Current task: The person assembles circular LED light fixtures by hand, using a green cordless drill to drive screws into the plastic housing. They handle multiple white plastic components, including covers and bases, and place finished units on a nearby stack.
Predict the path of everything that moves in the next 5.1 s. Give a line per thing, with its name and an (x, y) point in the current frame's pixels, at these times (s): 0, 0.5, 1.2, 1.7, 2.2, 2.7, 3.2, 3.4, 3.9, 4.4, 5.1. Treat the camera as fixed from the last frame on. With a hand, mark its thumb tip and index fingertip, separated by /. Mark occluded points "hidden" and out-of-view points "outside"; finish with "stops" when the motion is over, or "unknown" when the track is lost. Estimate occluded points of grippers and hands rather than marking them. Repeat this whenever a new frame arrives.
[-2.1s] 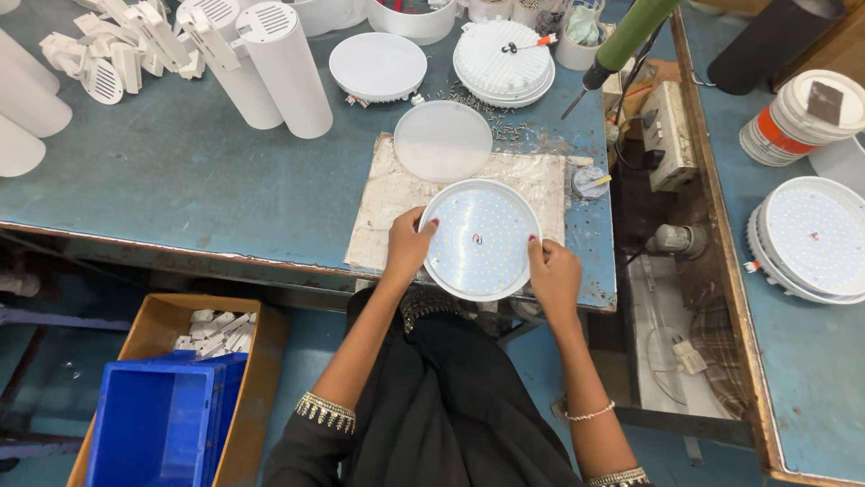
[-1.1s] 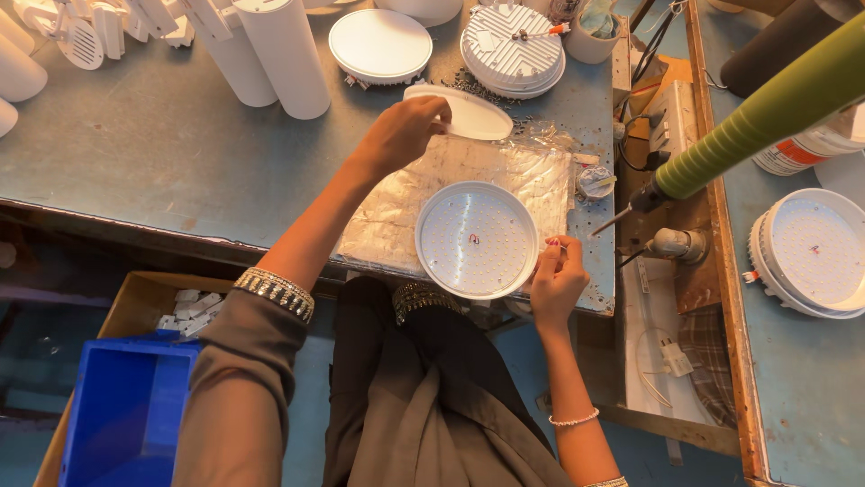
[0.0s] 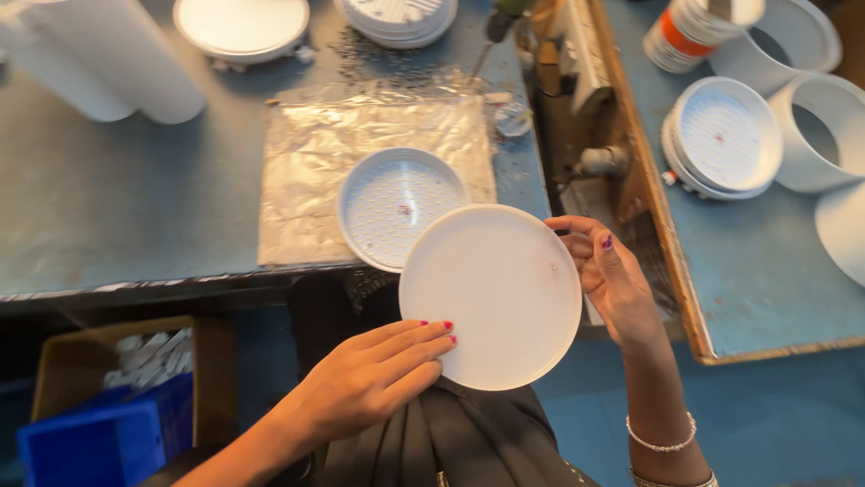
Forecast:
round white LED housing with ribbed back: (399, 203) (399, 203) (399, 203) (399, 203) (399, 203) (399, 203) (399, 203) (399, 203) (399, 203) (409, 207) (442, 200)
round translucent diffuser cover: (491, 296) (521, 309) (482, 292) (429, 347) (465, 310) (554, 301) (462, 315) (462, 316) (473, 320) (491, 321) (487, 286)
left hand: (424, 376)/(428, 363) (456, 392)/(457, 381) (447, 360)/(448, 345) (388, 411)/(384, 393) (393, 325)/(396, 312) (379, 290)/(371, 264) (440, 339)/(455, 311) (440, 344)/(451, 313) (452, 348)/(464, 315) (395, 171)/(373, 143) (425, 198)/(432, 173)
right hand: (599, 233)/(549, 223) (605, 296)/(591, 269) (551, 209)/(547, 212) (414, 79)/(402, 79) (529, 306)/(517, 282) (598, 278)/(586, 260) (507, 310)/(498, 295) (507, 307)/(498, 292) (512, 319)/(503, 300) (550, 326)/(540, 313) (556, 294)/(557, 283)

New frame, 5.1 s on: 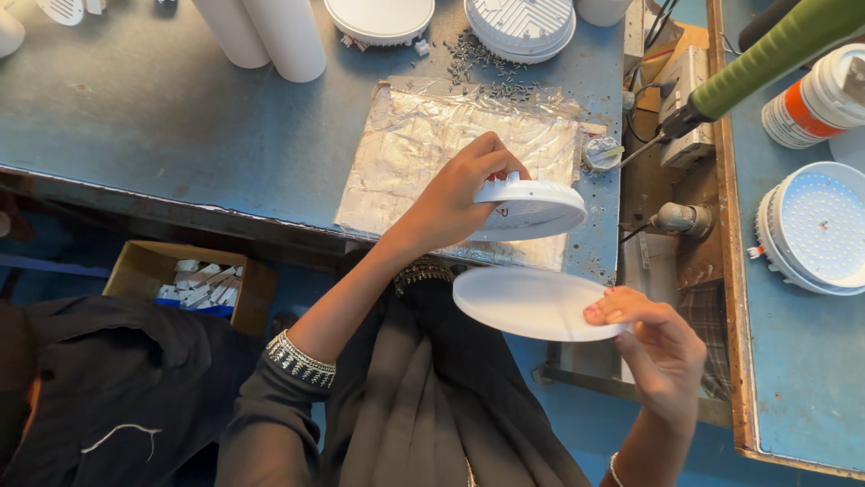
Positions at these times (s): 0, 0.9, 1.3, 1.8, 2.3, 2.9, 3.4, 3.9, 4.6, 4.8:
round white LED housing with ribbed back: (520, 210) (512, 227) (520, 229) (519, 224) (522, 239) (510, 251) (477, 232) (457, 247) (449, 184) (451, 207)
round translucent diffuser cover: (541, 303) (507, 283) (512, 274) (521, 239) (526, 253) (520, 273) (483, 240) (457, 253) (456, 197) (457, 218)
left hand: (506, 202)/(521, 181) (528, 263)/(546, 202) (535, 258)/(556, 206) (527, 270)/(559, 205) (534, 276)/(558, 227) (521, 281)/(527, 231) (448, 237)/(440, 208) (400, 238)/(406, 217) (439, 208)/(430, 182) (451, 226)/(447, 186)
right hand: (611, 330)/(616, 319) (555, 308)/(552, 300) (553, 291)/(549, 277) (544, 244)/(567, 234) (542, 253)/(568, 250) (538, 272)/(570, 269) (526, 267)/(532, 232) (510, 282)/(503, 263) (506, 214)/(496, 201) (506, 213)/(497, 205)

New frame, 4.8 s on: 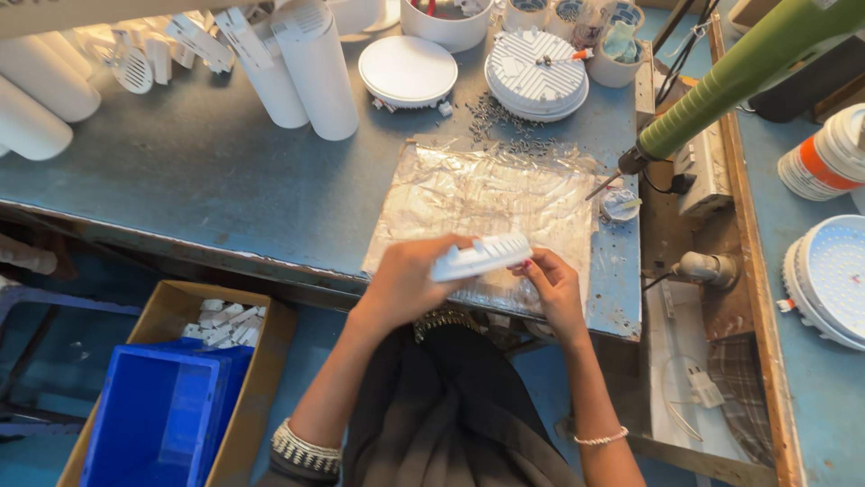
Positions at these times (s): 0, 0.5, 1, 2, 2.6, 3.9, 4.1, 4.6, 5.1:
round white LED housing with ribbed back: (473, 257) (482, 267) (474, 263) (458, 268) stops
ribbed white light fixture with orange connector: (537, 65) (537, 65) (537, 65) (517, 67) (525, 77) outside outside outside hidden
left hand: (475, 277)/(472, 240) (477, 289)/(483, 250) (475, 290)/(480, 251) (472, 294)/(476, 256) (475, 304)/(476, 261) (463, 303)/(472, 264) stops
right hand: (527, 263)/(517, 255) (526, 267)/(519, 255) (557, 231)/(547, 225) (528, 114)/(526, 72) (558, 108)/(554, 89) (489, 104)/(498, 94) (438, 180)/(435, 176) (446, 159)/(459, 122) (480, 142)/(486, 120)

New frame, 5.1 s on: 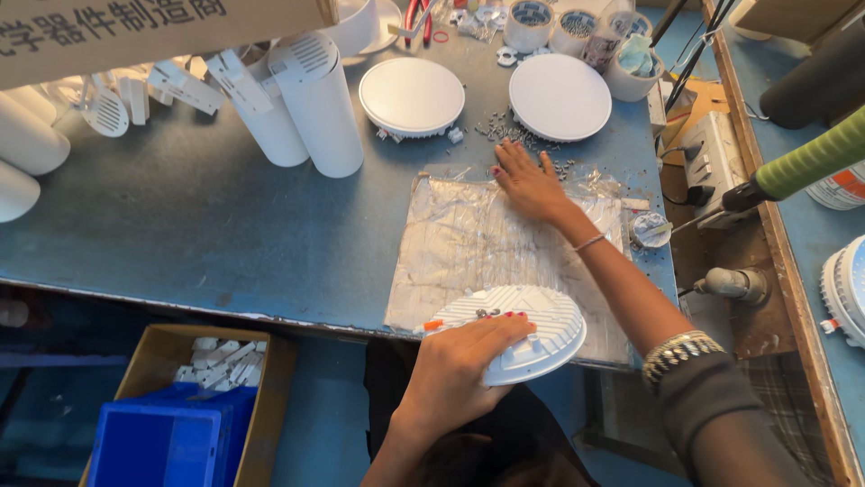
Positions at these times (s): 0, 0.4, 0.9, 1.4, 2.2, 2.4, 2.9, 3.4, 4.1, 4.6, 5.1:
round white LED housing with ribbed back: (507, 334) (511, 359) (507, 368) (365, 289) (500, 305) (493, 306) (486, 304) (484, 308) (489, 309) stops
round white light fixture with smooth cover: (411, 95) (411, 95) (411, 95) (411, 95) (411, 95) (412, 94) (405, 63) (415, 59) (399, 93) stops
left hand: (519, 367)/(529, 326) (521, 398)/(541, 367) (514, 400)/(530, 377) (361, 307)/(341, 294) (495, 333)/(494, 291) (497, 337)/(494, 297) (496, 336)/(494, 293) (497, 343)/(496, 302) (498, 344)/(502, 303) stops
right hand: (495, 170)/(498, 144) (583, 217)/(565, 217) (567, 283)/(556, 275) (595, 268)/(574, 271) (473, 171)/(477, 141) (428, 147)/(425, 100) (418, 96)/(415, 59) (414, 81)/(415, 57) (443, 110)/(458, 79) (525, 129)/(547, 105) (534, 94)/(547, 79)

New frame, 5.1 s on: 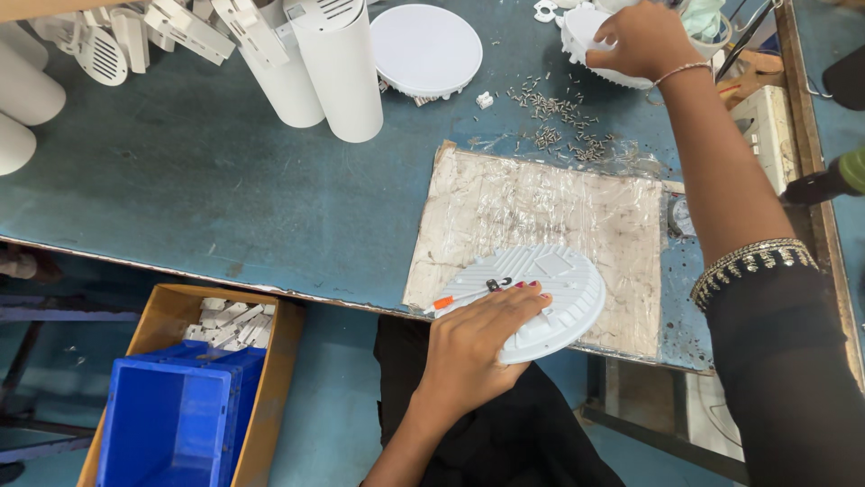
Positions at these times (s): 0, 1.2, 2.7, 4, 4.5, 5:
round white LED housing with ribbed back: (524, 303) (520, 301) (535, 300) (617, 356) (618, 362) (617, 364)
round white light fixture with smooth cover: (608, 47) (613, 67) stops
small metal screw: hidden hidden hidden hidden (502, 192) (525, 199)
left hand: (531, 338)/(542, 299) (526, 339)/(540, 298) (538, 338)/(549, 297) (608, 378)/(615, 341) (605, 390)/(620, 351) (611, 390)/(621, 351)
right hand: (578, 57)/(593, 38) outside/(559, 1) (467, 165)/(457, 170) (498, 192)/(498, 189) (495, 190)/(492, 187) (519, 195)/(521, 196)

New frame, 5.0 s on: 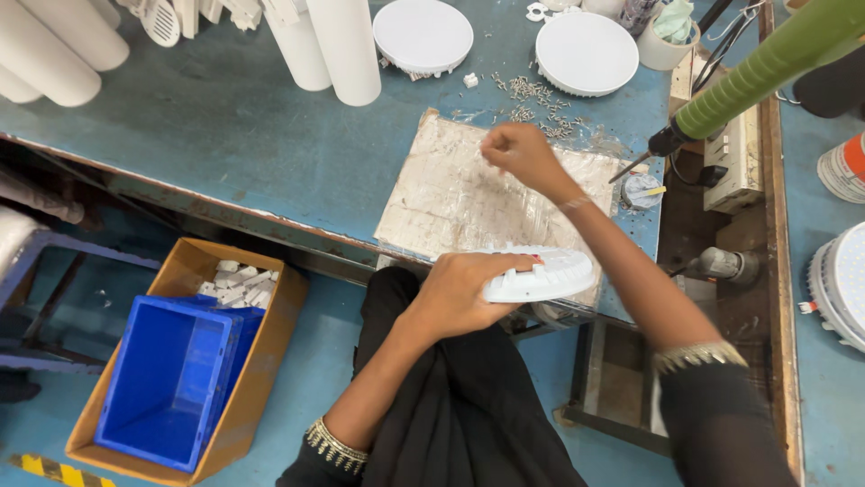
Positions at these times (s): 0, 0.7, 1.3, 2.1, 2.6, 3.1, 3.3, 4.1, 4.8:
round white LED housing with ribbed back: (527, 275) (540, 272) (547, 268) (550, 261) (548, 260) (550, 267) (550, 268) (547, 267) (546, 259)
green electric screwdriver: (750, 78) (750, 78) (750, 78) (746, 92) (853, 238) (836, 332) (802, 313) (766, 288) (792, 278)
small metal screw: (487, 157) (561, 286) (573, 280) (564, 273) (561, 276) (557, 278) (557, 281) hidden hidden
left hand: (521, 297)/(531, 263) (547, 289)/(557, 259) (559, 278)/(566, 255) (558, 278)/(561, 252) (552, 280)/(553, 248) (553, 287)/(554, 253) (552, 288)/(553, 254) (551, 286)/(554, 254) (550, 278)/(552, 247)
right hand: (481, 152)/(484, 155) (571, 298)/(563, 285) (583, 286)/(584, 280) (803, 81)/(817, 58) outside outside outside outside/(858, 301) outside

